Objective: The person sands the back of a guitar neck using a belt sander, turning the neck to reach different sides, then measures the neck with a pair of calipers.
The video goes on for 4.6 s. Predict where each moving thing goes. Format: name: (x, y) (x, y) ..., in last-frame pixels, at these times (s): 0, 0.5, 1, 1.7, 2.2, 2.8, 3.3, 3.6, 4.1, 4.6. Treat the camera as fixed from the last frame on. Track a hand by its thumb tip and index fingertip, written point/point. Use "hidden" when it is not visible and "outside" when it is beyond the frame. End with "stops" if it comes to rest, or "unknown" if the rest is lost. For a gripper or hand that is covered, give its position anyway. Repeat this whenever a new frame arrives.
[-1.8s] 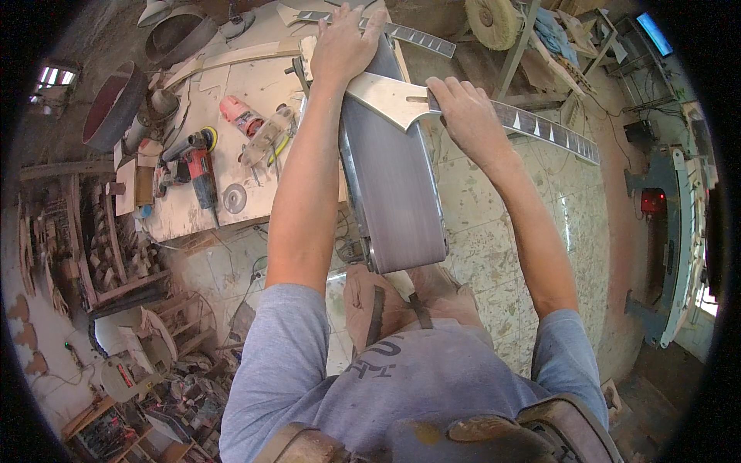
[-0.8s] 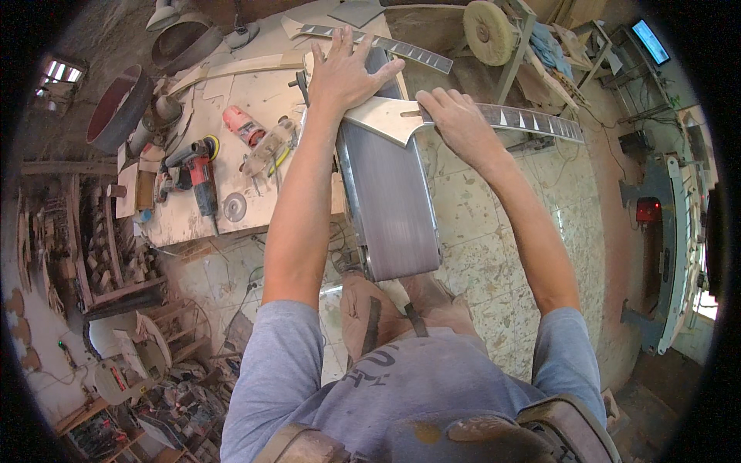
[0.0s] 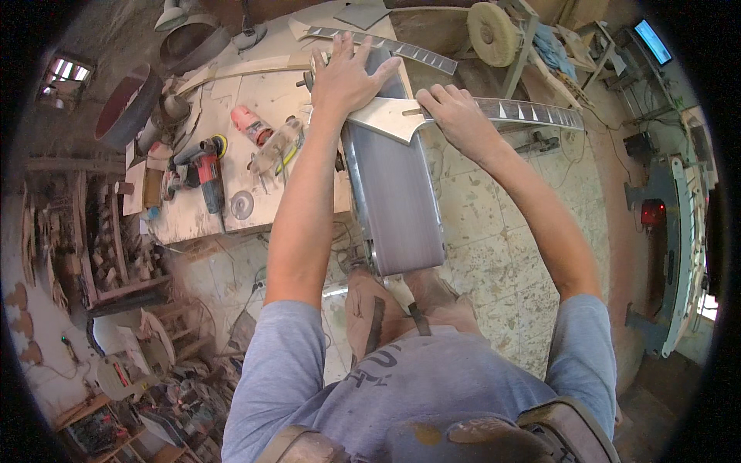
wooden guitar neck with pointed headstock: (486, 109) (496, 115) (507, 120) (490, 108) (490, 107) (498, 116) (497, 118) (498, 118) (498, 107) (490, 100)
left hand: (398, 66)/(366, 36) (397, 63)/(373, 38) (434, 114)/(414, 55) (414, 115)/(389, 52) (413, 110)/(388, 52) (419, 103)/(394, 53) (415, 100)/(392, 59) (411, 101)/(381, 81) (409, 113)/(382, 90) (403, 114)/(377, 93)
right hand: (438, 113)/(425, 101) (446, 117)/(434, 102) (458, 120)/(449, 108) (435, 112)/(427, 101) (436, 112)/(427, 100) (443, 112)/(437, 99) (437, 111)/(432, 101) (439, 110)/(433, 100) (445, 106)/(436, 94) (440, 104)/(431, 92)

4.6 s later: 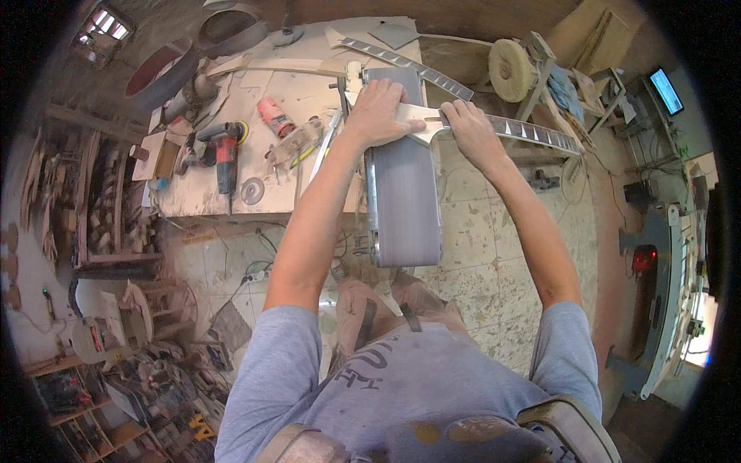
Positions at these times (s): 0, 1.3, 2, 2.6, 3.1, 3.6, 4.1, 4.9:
wooden guitar neck with pointed headstock: (499, 125) (490, 149) (480, 141) (512, 146) (520, 155) (509, 163) (505, 167) (489, 260)
left hand: (421, 127)/(401, 105) (462, 141)/(447, 115) (435, 135)/(413, 109) (411, 119)/(401, 113) (418, 119)/(408, 113) (431, 122)/(420, 113) (431, 123)/(421, 114) (355, 86)/(395, 76)
right hand: (454, 124)/(448, 112) (503, 164)/(482, 127) (479, 149)/(461, 117) (470, 147)/(450, 117) (476, 145)/(461, 121) (485, 163)/(474, 129) (484, 170)/(473, 133) (474, 208)/(460, 206)

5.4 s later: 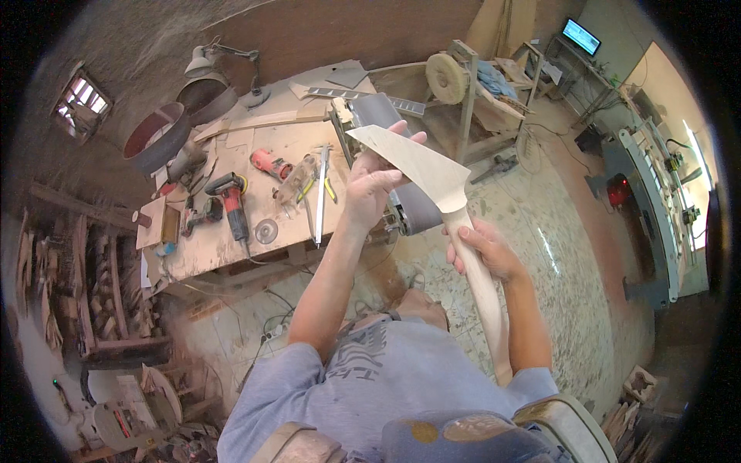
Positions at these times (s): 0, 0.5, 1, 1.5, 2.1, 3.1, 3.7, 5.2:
wooden guitar neck with pointed headstock: (470, 252) (448, 269) (434, 277) (386, 283) (445, 317) (494, 292) (500, 292) (507, 278)
left hand: (394, 161)/(401, 125) (436, 182)/(425, 141) (422, 175)/(419, 147) (291, 181)/(320, 189) (311, 239)/(351, 221) (375, 221)/(412, 222) (376, 223)/(407, 227) unknown
right hand: (462, 226)/(449, 234) (455, 245)/(438, 274) (437, 249)/(423, 287) (381, 313)/(380, 299) (467, 348)/(474, 317) (482, 290)/(498, 274) (478, 285)/(497, 266) (490, 277)/(507, 260)

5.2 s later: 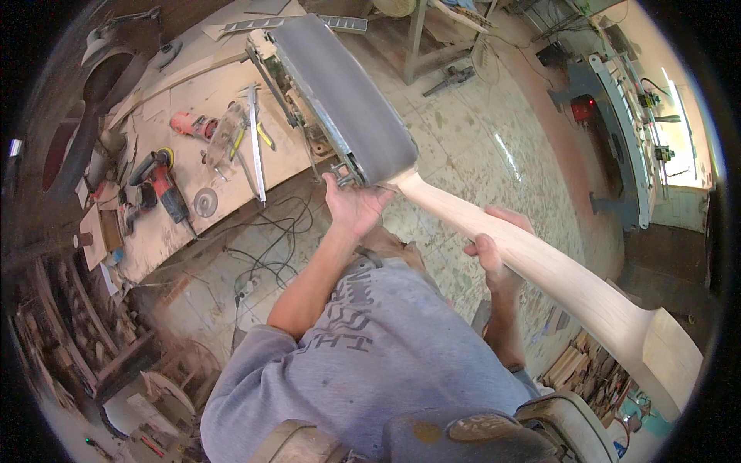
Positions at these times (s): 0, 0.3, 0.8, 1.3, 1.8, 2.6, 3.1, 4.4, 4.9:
wooden guitar neck with pointed headstock: (492, 233) (491, 229) (481, 223) (481, 220) (481, 211) (379, 263) (382, 243) (425, 83) (420, 72)
right hand: (473, 234)/(490, 209) (465, 229)/(483, 203) (452, 222)/(468, 198) (451, 216)/(467, 194) (455, 212)/(466, 190) (410, 289)/(400, 258) (377, 251)/(371, 218) (419, 97)/(411, 65) (417, 84)/(408, 52)

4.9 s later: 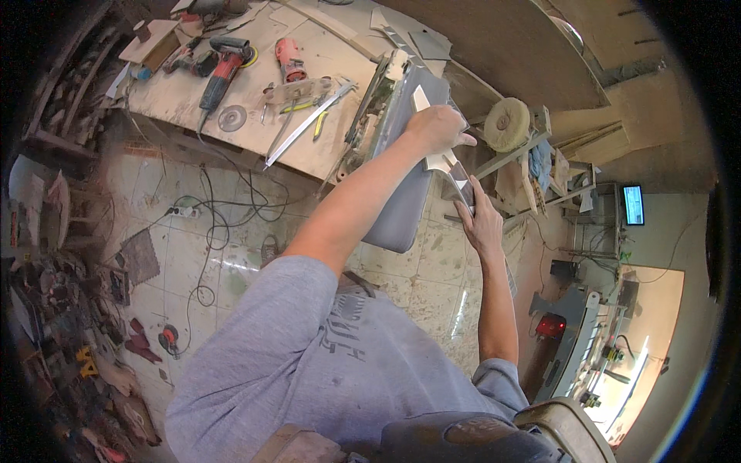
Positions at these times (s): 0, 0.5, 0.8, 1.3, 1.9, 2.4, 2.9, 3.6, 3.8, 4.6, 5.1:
left hand: (475, 145)/(452, 134) (473, 142)/(449, 132) (472, 143)/(449, 132) (471, 142)/(448, 133) (466, 141)/(445, 132) (468, 140)/(448, 133) (469, 139)/(449, 131) (460, 130)/(441, 126) (458, 129)/(439, 125) (463, 135)/(446, 130) (465, 137)/(449, 131)
right hand: (456, 202)/(474, 176) (457, 205)/(474, 183) (459, 207)/(475, 185) (463, 210)/(477, 189) (462, 213)/(477, 192) (463, 216)/(480, 194) (467, 216)/(482, 194) (469, 205)/(480, 184) (469, 204)/(480, 183) (468, 215)/(482, 192) (470, 217)/(484, 194)

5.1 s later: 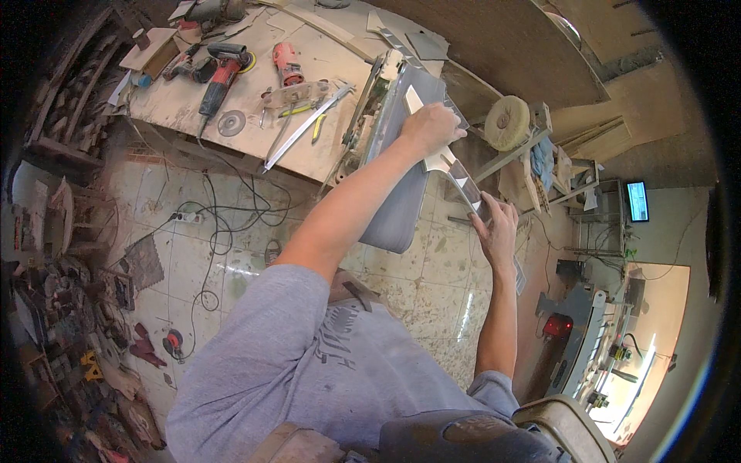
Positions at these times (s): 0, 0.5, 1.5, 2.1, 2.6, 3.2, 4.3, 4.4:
left hand: (464, 136)/(448, 130) (468, 135)/(445, 128) (454, 125)/(433, 120) (457, 128)/(438, 123) (465, 137)/(445, 130) (464, 127)/(439, 123) (456, 125)/(438, 120) (456, 125)/(439, 120)

